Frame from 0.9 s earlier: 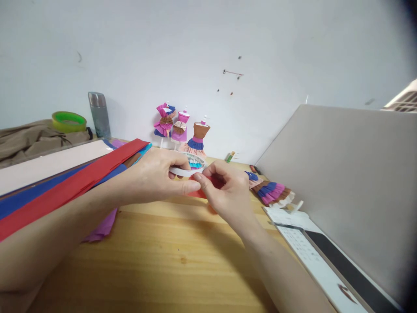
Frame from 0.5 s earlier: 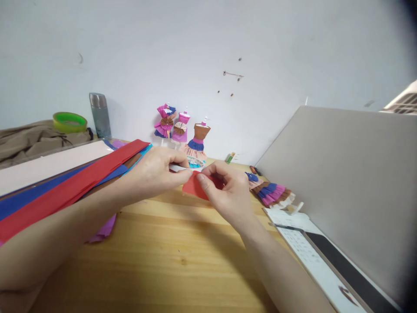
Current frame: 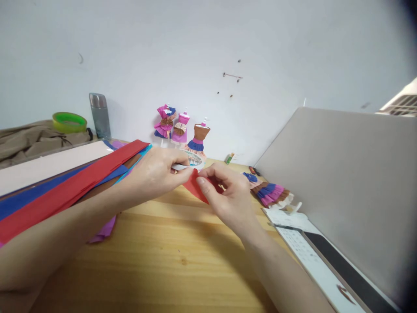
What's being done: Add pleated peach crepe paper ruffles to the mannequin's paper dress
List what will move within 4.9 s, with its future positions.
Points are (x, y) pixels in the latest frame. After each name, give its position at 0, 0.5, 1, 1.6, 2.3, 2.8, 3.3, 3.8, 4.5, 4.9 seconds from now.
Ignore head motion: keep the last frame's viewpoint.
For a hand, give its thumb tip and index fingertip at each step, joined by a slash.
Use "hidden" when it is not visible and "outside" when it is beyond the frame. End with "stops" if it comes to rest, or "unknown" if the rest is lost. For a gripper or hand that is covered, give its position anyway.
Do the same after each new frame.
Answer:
red crepe paper strip: (196, 187) (200, 185) (200, 183) (198, 183) (205, 184) (206, 188) (210, 185) (214, 186) (216, 187) (203, 188)
left hand: (189, 168)/(184, 177) (187, 167)/(182, 177) (198, 170)/(183, 180) (191, 170)/(183, 177) (193, 169)/(189, 175) (192, 170)/(191, 175) (189, 168)/(190, 174) (188, 169)/(189, 176) (195, 177)/(188, 181) (192, 175)/(183, 179)
right hand: (201, 178)/(201, 186) (204, 174)/(207, 182) (203, 182)/(210, 188) (199, 184)/(208, 189) (206, 179)/(202, 185) (205, 179)/(199, 182) (204, 179)/(199, 181) (203, 177)/(209, 185) (199, 177)/(209, 171) (201, 181)/(197, 175)

